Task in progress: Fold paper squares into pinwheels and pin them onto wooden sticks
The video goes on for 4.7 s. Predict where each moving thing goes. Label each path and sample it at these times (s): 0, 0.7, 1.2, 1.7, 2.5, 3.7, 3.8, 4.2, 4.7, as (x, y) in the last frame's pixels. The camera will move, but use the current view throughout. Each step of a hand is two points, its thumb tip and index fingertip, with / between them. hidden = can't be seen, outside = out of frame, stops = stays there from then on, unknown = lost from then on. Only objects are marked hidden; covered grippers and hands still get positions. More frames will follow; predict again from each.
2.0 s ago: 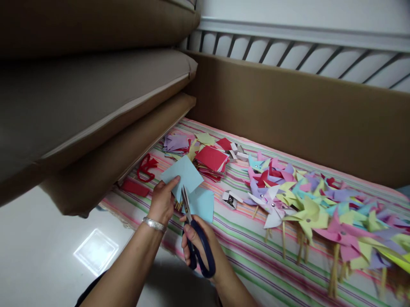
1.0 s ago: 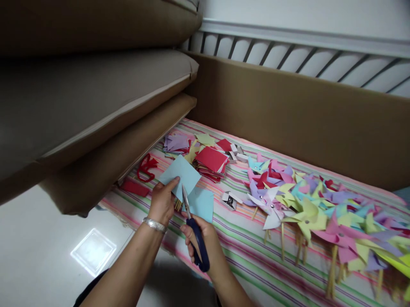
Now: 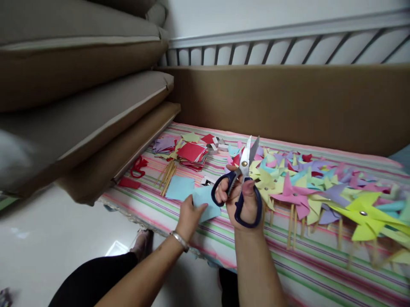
navy-handled scissors: (242, 177) (232, 188) (227, 190) (225, 191) (210, 200) (220, 195) (220, 195) (218, 195) (216, 195)
light blue paper square with diagonal slits: (180, 188) (186, 187) (186, 186) (186, 186) (186, 209) (181, 181) (182, 180) (183, 180) (178, 176)
left hand: (205, 204)/(199, 196) (181, 199)/(186, 197) (182, 195)/(184, 192) (183, 194)/(186, 191) (185, 205)/(183, 205) (181, 174)/(177, 174) (181, 173)/(178, 175) (183, 193)/(181, 177) (169, 184)/(172, 178)
right hand: (249, 178)/(228, 167) (234, 187)/(221, 181) (227, 189)/(217, 185) (225, 190)/(216, 186) (198, 209)/(202, 192) (210, 196)/(215, 188) (210, 196)/(214, 188) (208, 197)/(212, 188) (206, 196)/(210, 188)

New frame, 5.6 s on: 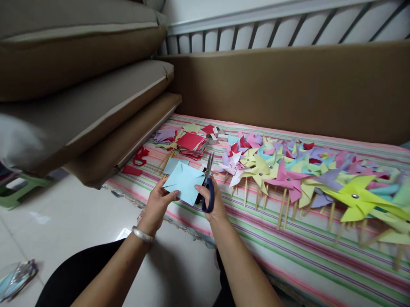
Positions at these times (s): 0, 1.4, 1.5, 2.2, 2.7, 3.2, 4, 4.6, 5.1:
navy-handled scissors: (208, 181) (177, 211) (177, 211) (178, 210) (178, 211) (177, 213) stops
light blue paper square with diagonal slits: (184, 182) (151, 176) (151, 176) (152, 176) (143, 175) (144, 184) (147, 185) (145, 187) (148, 188)
left hand: (180, 191)/(177, 180) (154, 178)/(150, 174) (154, 178)/(151, 173) (156, 177)/(152, 174) (147, 176)/(143, 173) (146, 186)/(143, 180) (147, 189)/(147, 181) (147, 191)/(149, 184) (147, 192)/(152, 184)
right hand: (196, 185)/(201, 176) (164, 217)/(166, 210) (164, 216)/(166, 209) (165, 216)/(167, 208) (171, 216)/(170, 211) (167, 218)/(169, 215) (168, 221)/(170, 222) stops

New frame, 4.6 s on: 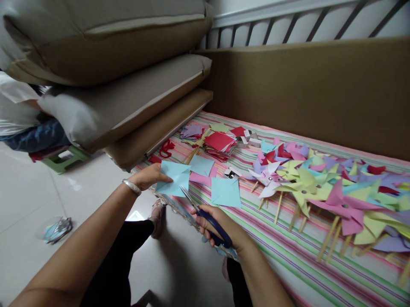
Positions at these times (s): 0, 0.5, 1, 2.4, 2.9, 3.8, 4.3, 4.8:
navy-handled scissors: (201, 213) (200, 214) (200, 213) (200, 212) (207, 206) (221, 194) (230, 185) (218, 177)
light blue paper square with diagonal slits: (173, 178) (175, 180) (176, 180) (177, 179) (176, 178) (187, 206) (207, 193) (190, 164)
left hand: (174, 182)/(176, 176) (175, 184)/(178, 177) (176, 183)/(177, 177) (177, 182)/(177, 176) (178, 183)/(178, 176) (184, 206)/(184, 200) (194, 177)/(199, 180) (194, 163)/(193, 161)

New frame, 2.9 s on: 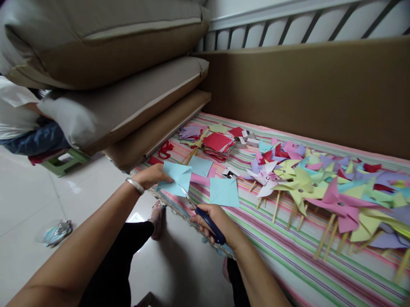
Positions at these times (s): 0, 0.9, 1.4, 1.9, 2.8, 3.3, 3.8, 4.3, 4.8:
navy-handled scissors: (206, 206) (219, 194) (228, 185) (216, 177) (187, 192) stops
light blue paper square with diagonal slits: (174, 179) (186, 206) (206, 193) (188, 165) (171, 164) stops
left hand: (176, 183)/(177, 176) (183, 206)/(183, 200) (192, 177)/(197, 180) (193, 164)/(191, 162) (172, 164)/(174, 163) stops

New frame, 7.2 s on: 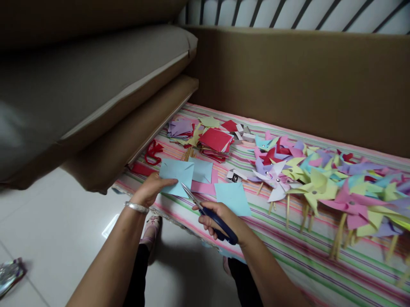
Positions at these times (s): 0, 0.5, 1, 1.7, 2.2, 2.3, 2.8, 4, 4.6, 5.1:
navy-handled scissors: (204, 211) (201, 210) (201, 210) (208, 214) (224, 194) (227, 192) (242, 183) (158, 155) (157, 157) (156, 160)
light blue paper square with diagonal slits: (176, 177) (175, 177) (175, 177) (171, 177) (203, 210) (205, 207) (192, 179) hidden hidden (141, 151)
left hand: (179, 181)/(179, 179) (178, 180)/(178, 179) (178, 180)/(177, 178) (175, 181)/(174, 179) (203, 213)/(204, 208) (204, 206)/(206, 202) (193, 181)/(190, 179) unknown
right hand: (195, 218)/(192, 209) (193, 218)/(190, 208) (192, 218)/(189, 208) (203, 220)/(201, 213) (215, 202)/(215, 185) (217, 200)/(217, 184) (228, 186)/(233, 177) (157, 161)/(162, 156) unknown

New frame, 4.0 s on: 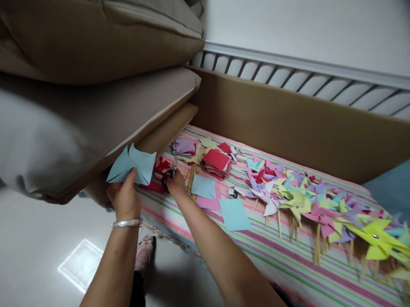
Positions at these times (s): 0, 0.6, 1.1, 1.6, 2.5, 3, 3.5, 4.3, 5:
light blue paper square with diagonal slits: hidden hidden (164, 168) (206, 191) (200, 185) (202, 187) (206, 189) (214, 204) (223, 194)

